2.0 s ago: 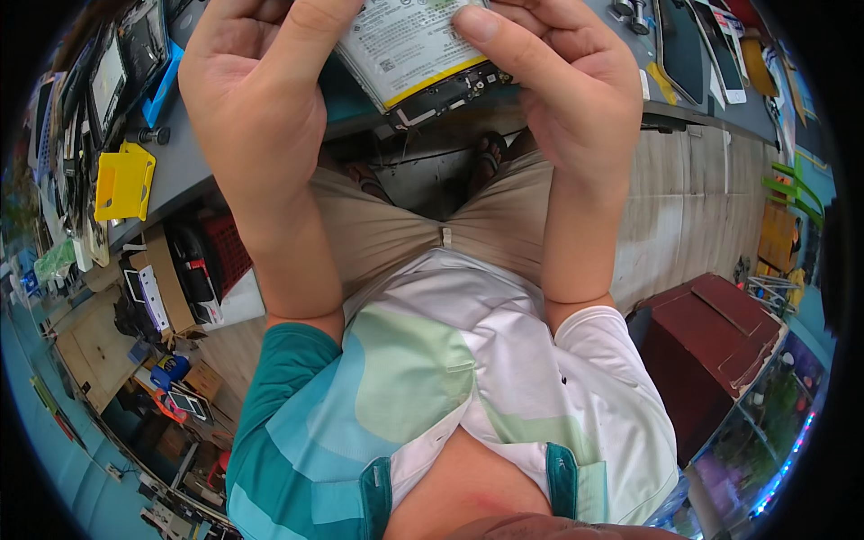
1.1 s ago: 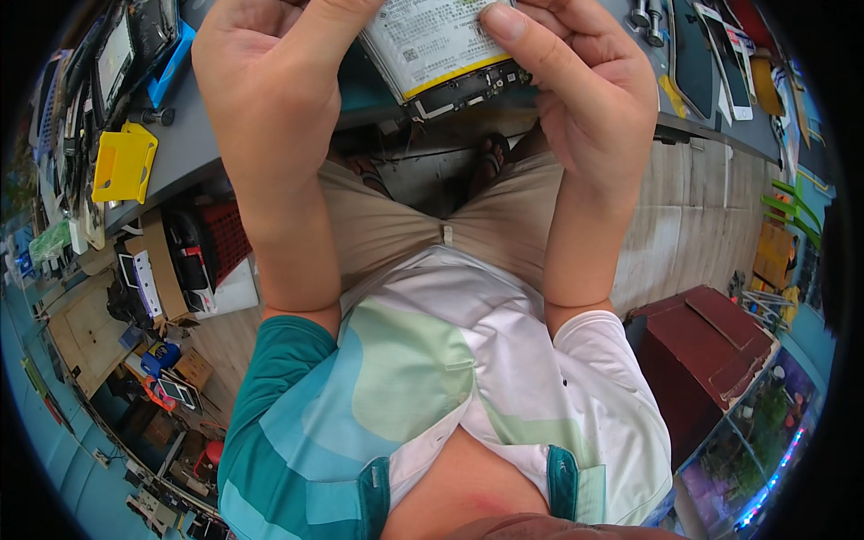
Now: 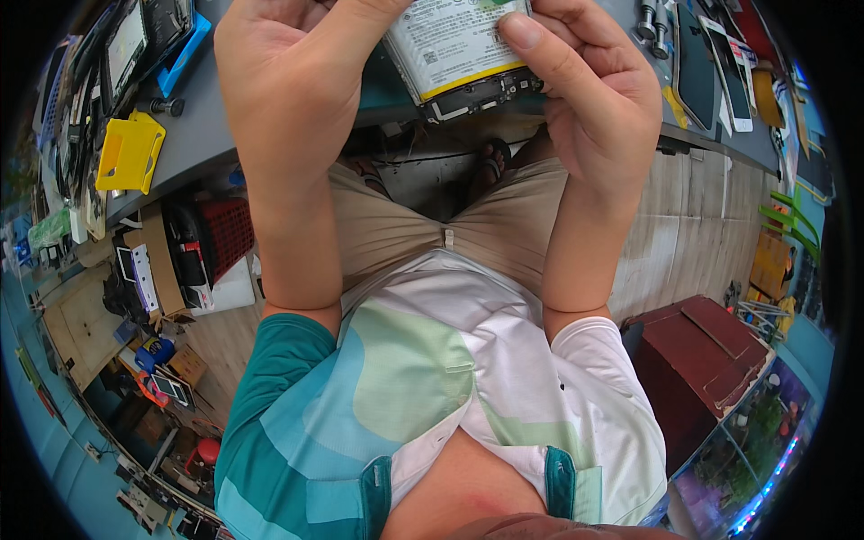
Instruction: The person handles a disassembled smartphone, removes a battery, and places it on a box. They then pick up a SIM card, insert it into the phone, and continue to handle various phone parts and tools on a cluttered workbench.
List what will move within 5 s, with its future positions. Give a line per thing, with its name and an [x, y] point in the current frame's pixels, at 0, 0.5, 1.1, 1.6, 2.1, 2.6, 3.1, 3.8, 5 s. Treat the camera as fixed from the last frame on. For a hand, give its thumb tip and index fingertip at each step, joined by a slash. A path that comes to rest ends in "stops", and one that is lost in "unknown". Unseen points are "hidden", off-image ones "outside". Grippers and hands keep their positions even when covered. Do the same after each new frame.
black OPPO phone with exposed battery: [448, 32] [449, 42] [421, 37] [398, 33] outside outside outside [332, 14] outside
right hand: [517, 24]/outside [513, 7]/outside [539, 154]/[531, 146] [502, 136]/[507, 107] [497, 128]/[497, 116] [489, 117]/[497, 108] [460, 56]/[475, 41] [541, 70]/[546, 55] [537, 65]/[548, 51]

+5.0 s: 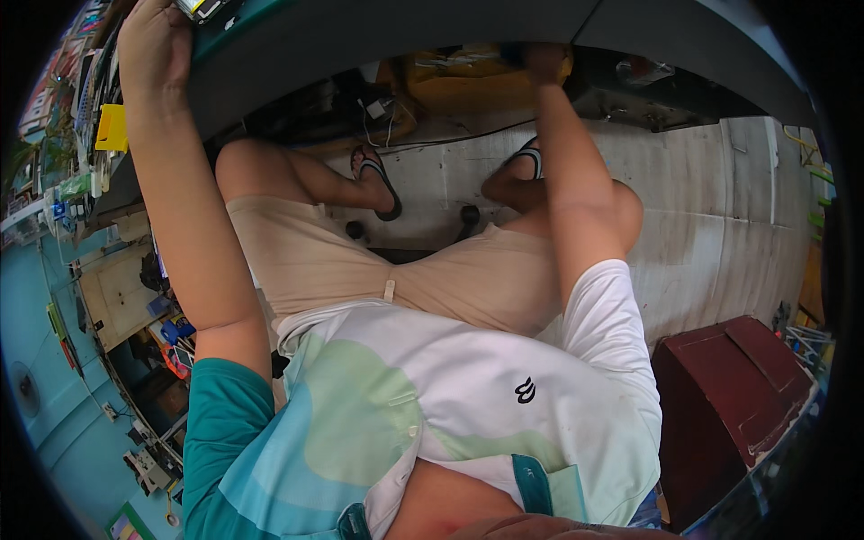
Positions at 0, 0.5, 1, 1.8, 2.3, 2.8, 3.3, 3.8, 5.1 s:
black OPPO phone with exposed battery: [201, 8] hidden hidden hidden hidden hidden [242, 28] outside outside
right hand: [528, 37]/[536, 21] [451, 65]/[447, 49] [512, 25]/[526, 14] [436, 56]/[439, 37] [447, 36]/[454, 17] [464, 22]/[473, 2] [495, 21]/outside [441, 79]/[454, 58] outside

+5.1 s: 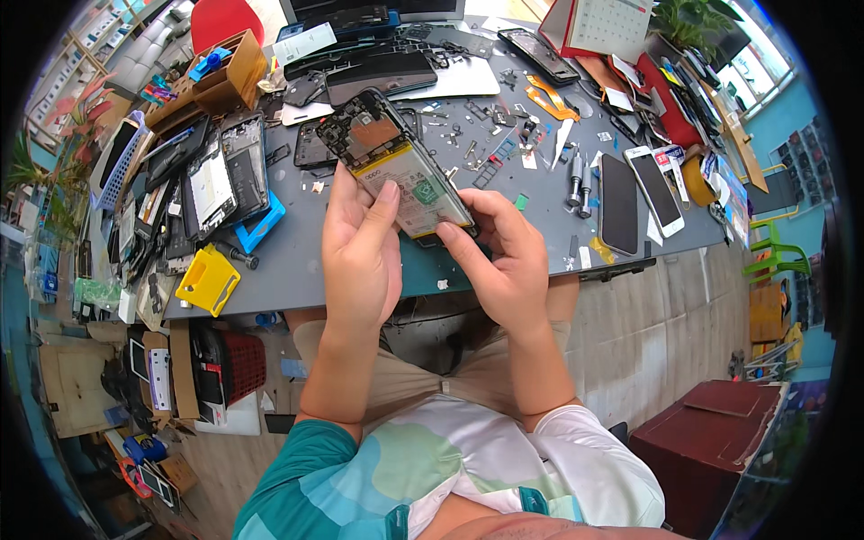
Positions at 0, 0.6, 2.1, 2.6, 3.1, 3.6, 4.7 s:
black OPPO phone with exposed battery: [396, 167] [391, 168] [396, 191] [444, 179] [428, 216] stops
left hand: [390, 183]/[380, 136] [405, 182]/[388, 137] [351, 172]/[426, 139] [386, 175]/[346, 135] [397, 202]/[326, 144] [405, 204]/[369, 147] [377, 265]/[354, 291]
right hand: [443, 228]/[455, 193] [429, 258]/[436, 202] [437, 243]/[444, 175] [486, 202]/[487, 155] [472, 212]/[475, 170] [482, 216]/[488, 186] [528, 219]/[526, 218]

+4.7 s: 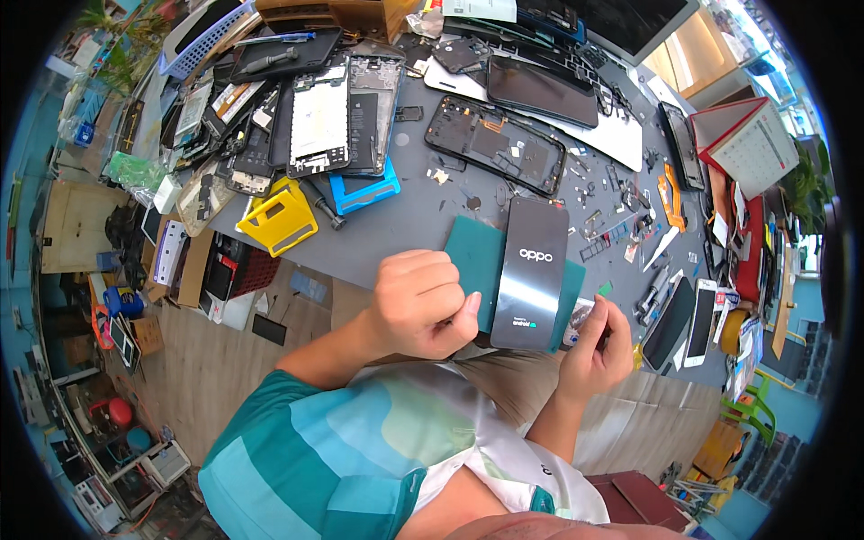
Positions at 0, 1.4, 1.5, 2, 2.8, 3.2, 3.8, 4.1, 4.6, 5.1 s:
tiny dark phone component: hidden hidden hidden hidden hidden hidden hidden [611, 98] [657, 84] [661, 82]
left hand: [464, 291]/[435, 308] [458, 259]/[430, 280] [459, 264]/[433, 283] [456, 282]/[430, 301] [250, 344]/[255, 354] [251, 322]/[259, 329] [315, 370]/[313, 372] [318, 368]/[316, 370] [322, 362]/[322, 366] [325, 361]/[324, 364]
right hand: [599, 303]/[598, 301] [541, 450]/[544, 451] [531, 454]/[533, 454] [532, 442]/[532, 442] [489, 413]/[498, 400] [626, 170]/[619, 180] [617, 99]/[618, 100] [617, 97]/[617, 96] [666, 92]/[652, 73] [670, 93]/[656, 71]

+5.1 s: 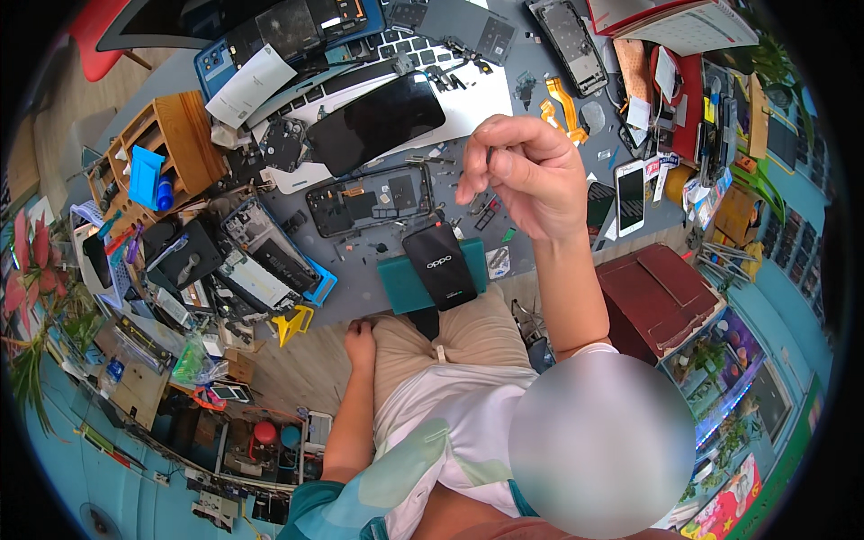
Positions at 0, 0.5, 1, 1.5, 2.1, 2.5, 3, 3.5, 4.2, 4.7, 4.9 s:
black phone screen panel: [375, 123] [375, 123] [375, 123] [375, 123] [375, 123] [375, 123] [377, 123] [384, 139] [454, 198] [363, 153] [341, 142]
tiny dark phone component: [489, 154] [483, 169] [471, 180] [454, 190] [391, 252] [357, 218] [333, 193] [328, 194] [385, 239] [375, 239] [374, 241]
left hand: [365, 321]/[366, 320] [366, 321]/[367, 321] [366, 321]/[366, 321] [351, 336]/[357, 340] [383, 259]/[388, 248] [353, 226]/[360, 222] [329, 198]/[338, 193] [326, 200]/[334, 193] [381, 245]/[390, 240] [368, 250]/[368, 241] [367, 251]/[368, 241]
right hand: [503, 163]/[481, 133] [495, 175]/[472, 142] [485, 183]/[455, 152] [466, 199]/[456, 181] [410, 255]/[397, 244] [436, 180]/[430, 157] [441, 134]/[454, 106] [444, 145]/[447, 123] [515, 199]/[507, 180] [428, 158]/[428, 137] [401, 145]/[404, 127]

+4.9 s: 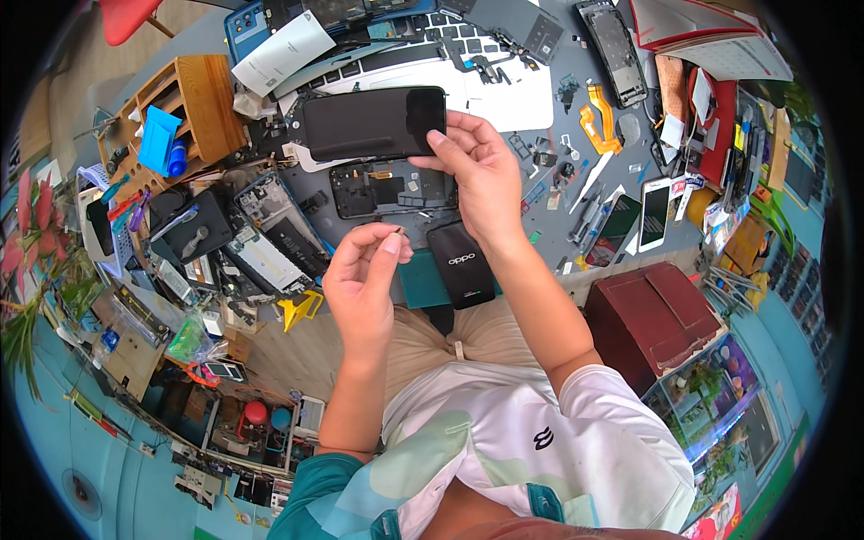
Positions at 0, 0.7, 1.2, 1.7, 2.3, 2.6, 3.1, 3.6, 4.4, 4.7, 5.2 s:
tiny dark phone component: [400, 231] [410, 224] [416, 229] [421, 231] [424, 224] [418, 218] [419, 236] [415, 246] stops
small black phone component: hidden hidden hidden hidden [486, 107] [450, 170] [425, 238] stops
left hand: [391, 240]/[393, 230] [402, 234]/[405, 222] [408, 236]/[409, 227] [411, 238]/[416, 227] [415, 234]/[418, 221] [410, 228]/[411, 216] [411, 249]/[410, 234] [406, 259]/[410, 246] [414, 262]/[418, 247] [412, 260]/[418, 245] [407, 257]/[416, 245]
right hand: [437, 134]/[441, 115] [474, 117]/[478, 107] [474, 113]/[481, 110] [479, 117]/[485, 108] [474, 108]/[481, 102] [461, 174]/[456, 158] [436, 243]/[430, 227] [429, 252]/[426, 232] stops

